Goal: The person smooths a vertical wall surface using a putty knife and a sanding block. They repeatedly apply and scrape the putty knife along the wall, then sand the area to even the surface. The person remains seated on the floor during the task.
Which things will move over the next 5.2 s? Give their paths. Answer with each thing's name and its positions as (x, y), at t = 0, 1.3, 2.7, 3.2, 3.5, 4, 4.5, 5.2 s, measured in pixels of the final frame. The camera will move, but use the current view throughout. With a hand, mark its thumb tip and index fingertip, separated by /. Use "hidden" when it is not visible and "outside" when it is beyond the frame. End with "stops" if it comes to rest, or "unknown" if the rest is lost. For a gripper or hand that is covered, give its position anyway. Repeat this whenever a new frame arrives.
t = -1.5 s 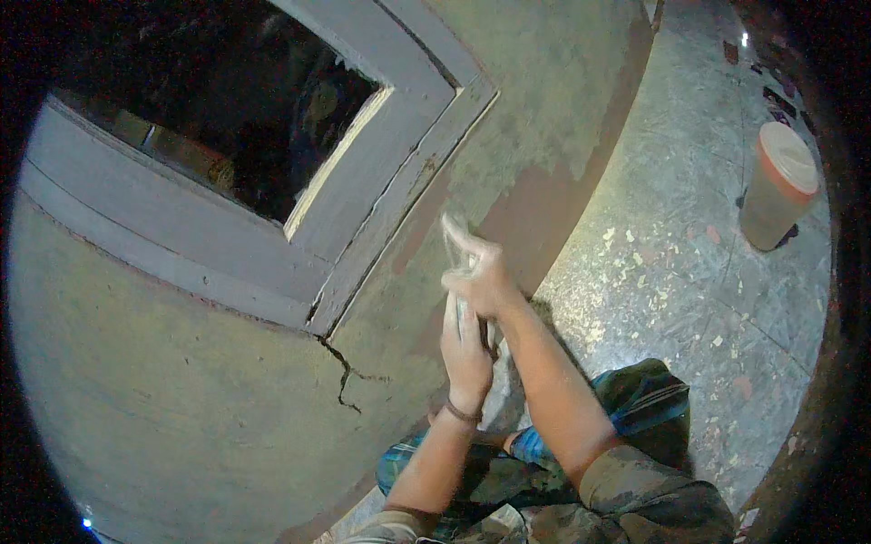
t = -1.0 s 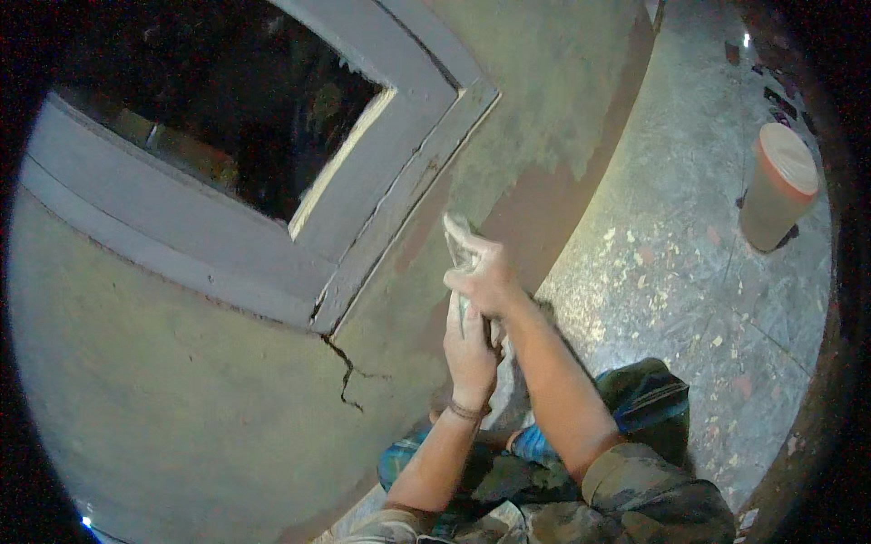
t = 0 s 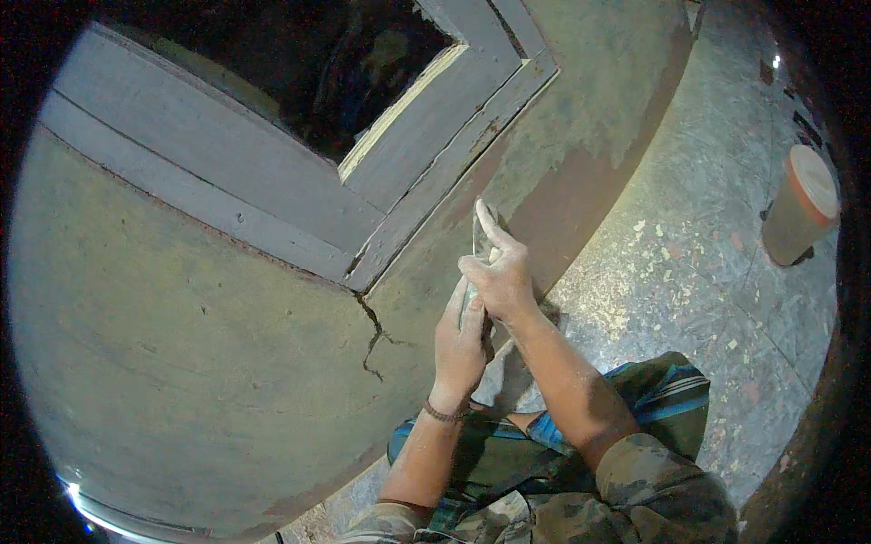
putty knife with grey and red handle: (478, 265) (449, 279) (460, 286) (466, 260) (464, 255) (455, 277) (466, 261) (479, 248)
left hand: (473, 301)/(465, 278) (450, 321)/(447, 302) (470, 324)/(452, 289) (470, 306)/(465, 285) (468, 302)/(466, 283) (457, 309)/(454, 279) (475, 309)/(463, 286) (492, 296)/(476, 262)
right hand: (463, 262)/(478, 203) (436, 286)/(447, 222) (449, 291)/(456, 239) (457, 275)/(464, 220) (454, 275)/(458, 221) (448, 276)/(454, 218) (458, 275)/(465, 220) (468, 262)/(472, 203)

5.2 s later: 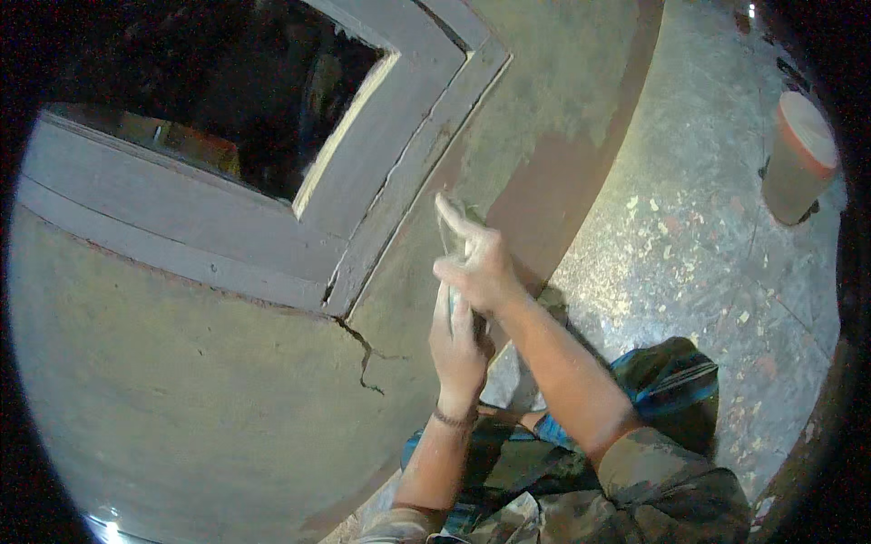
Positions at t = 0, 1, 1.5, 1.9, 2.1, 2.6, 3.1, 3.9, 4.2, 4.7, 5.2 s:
putty knife with grey and red handle: (453, 256) (450, 237) (463, 242) (458, 236) (463, 241) (460, 247) (464, 215) (477, 215) (477, 201) (467, 211) (453, 237)
left hand: (469, 304)/(451, 271) (465, 292)/(462, 269) (468, 290)/(459, 265) (468, 279)/(454, 252) (490, 284)/(471, 253) (477, 276)/(471, 251) (487, 259)/(473, 232) (498, 258)/(478, 227) (492, 246)/(485, 223) (472, 260)/(470, 240) (474, 268)/(464, 237)
right hand: (445, 271)/(443, 210) (445, 259)/(443, 203) (453, 252)/(452, 194) (449, 246)/(446, 188) (454, 244)/(453, 188) (455, 253)/(447, 203) (458, 226)/(453, 172) (465, 230)/(456, 173) (471, 211)/(465, 156) (450, 219)/(456, 154) (445, 240)/(437, 182)

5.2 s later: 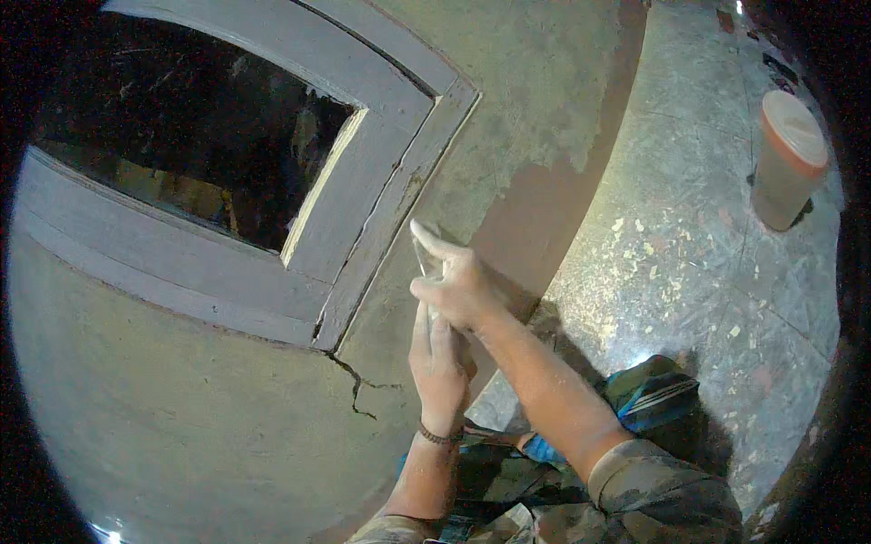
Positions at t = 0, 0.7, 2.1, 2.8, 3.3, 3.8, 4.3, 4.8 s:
putty knife with grey and red handle: (430, 276) (423, 269) (435, 257) (415, 310) (436, 330) (399, 352) (388, 357) (387, 361)
left hand: (445, 307)/(439, 276) (441, 305)/(434, 275) (441, 301)/(435, 273) (407, 351)/(430, 327) (409, 373)/(398, 356) (290, 402)/(276, 390) (232, 375)/(208, 362) (226, 359)/(188, 345)
right hand: (423, 278)/(417, 222) (416, 270)/(410, 216) (420, 264)/(416, 207) (399, 315)/(396, 264) (416, 300)/(415, 298) (368, 319)/(377, 322) (356, 329)/(362, 326) (348, 342)/(356, 338)

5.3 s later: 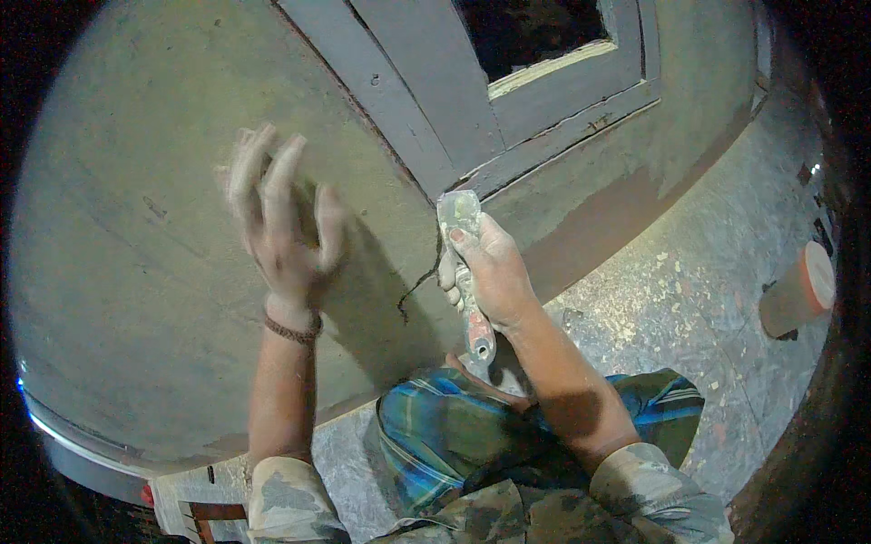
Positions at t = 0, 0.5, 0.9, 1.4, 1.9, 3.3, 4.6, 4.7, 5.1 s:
putty knife with grey and red handle: (470, 276) (476, 280) (507, 276) (565, 234) (544, 222) (580, 228) (594, 222) (592, 223) (535, 251)
left hand: (322, 188)/(302, 142) (451, 282)/(459, 272) (423, 239)/(418, 215) (422, 214)/(430, 206) (413, 215)/(414, 204) (525, 147)/(536, 129) (470, 283)/(497, 241) (448, 256)/(467, 216) (426, 205)/(436, 187)
right hand: (450, 231)/(442, 228) (459, 225)/(450, 225) (492, 225)/(487, 229) (560, 178)/(551, 181) (545, 164)/(533, 165) (584, 184)/(576, 181) (601, 179)/(591, 176) (598, 180)/(590, 178) (525, 206)/(514, 206)

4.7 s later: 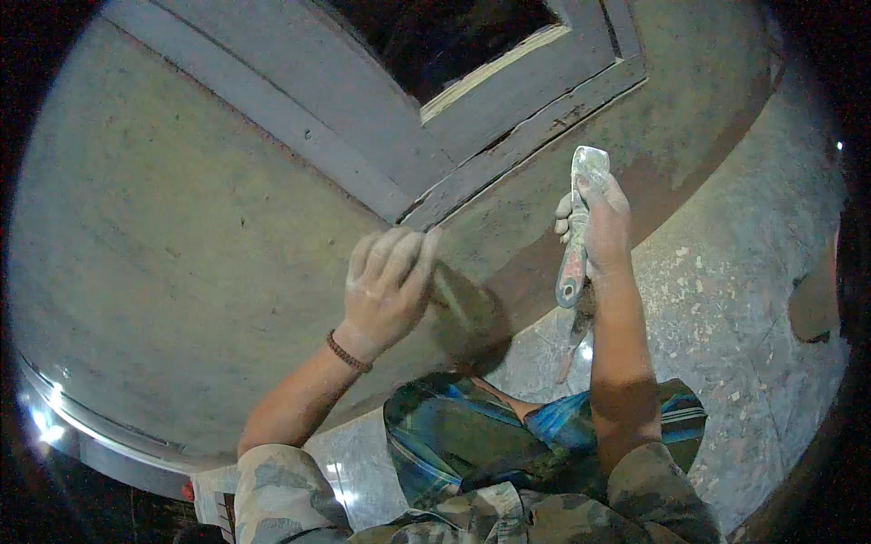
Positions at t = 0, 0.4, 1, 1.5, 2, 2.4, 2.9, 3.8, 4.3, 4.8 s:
putty knife with grey and red handle: (578, 227) (512, 263) (471, 283) (475, 285) (463, 283) (453, 282) (454, 273) (502, 328) (610, 280) (620, 329)
left hand: (426, 273)/(436, 235) (397, 228)/(402, 211) (411, 246)/(406, 235) (475, 311)/(469, 288) (469, 310)/(448, 277) (460, 312)/(435, 277) (451, 311)/(435, 269) (507, 412)/(499, 385) (388, 499)/(370, 497) (383, 526)/(365, 527)
right hand: (581, 180)/(574, 178) (497, 218)/(491, 218) (454, 239)/(453, 242) (459, 238)/(455, 243) (449, 239)/(444, 254) (447, 240)/(437, 255) (454, 229)/(447, 244) (457, 317)/(467, 301) (583, 284)/(593, 264) (596, 348)/(607, 331)

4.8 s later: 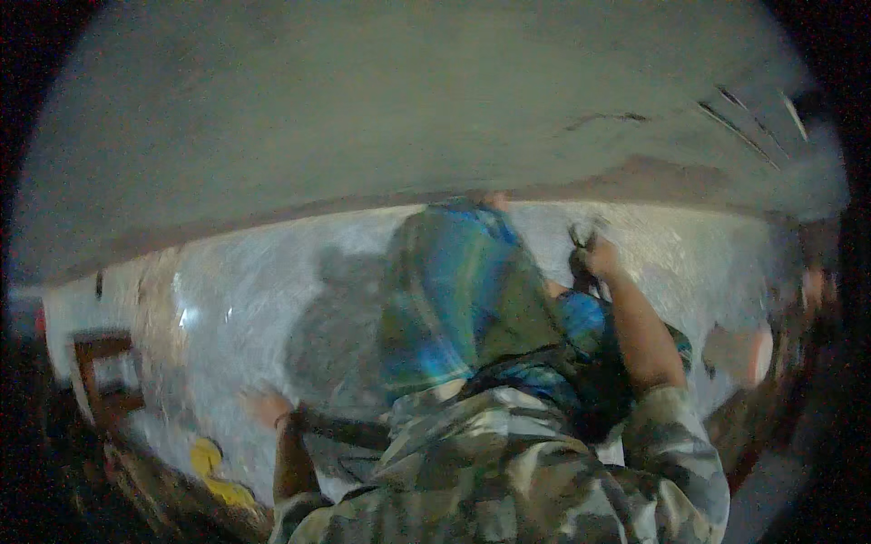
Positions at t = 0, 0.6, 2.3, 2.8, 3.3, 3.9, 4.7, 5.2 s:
putty knife with grey and red handle: (595, 252) (620, 247) (609, 271) stops
reddish-brown sanding block: hidden hidden hidden hidden hidden (643, 385) (697, 121) (695, 115)
left hand: (263, 383)/(241, 384) (476, 268)/(468, 237) (410, 244)/(404, 223) (344, 238)/(338, 223) (322, 232)/(323, 218) (462, 185)/(471, 157) (546, 238)/(545, 228) (543, 238)/(551, 212)
right hand: (578, 256)/(588, 248) (604, 236)/(608, 219) (537, 432)/(552, 430) (689, 372)/(699, 368) (598, 399)/(605, 399) (657, 378)/(653, 368) (698, 110)/(691, 118) (690, 108)/(684, 118)

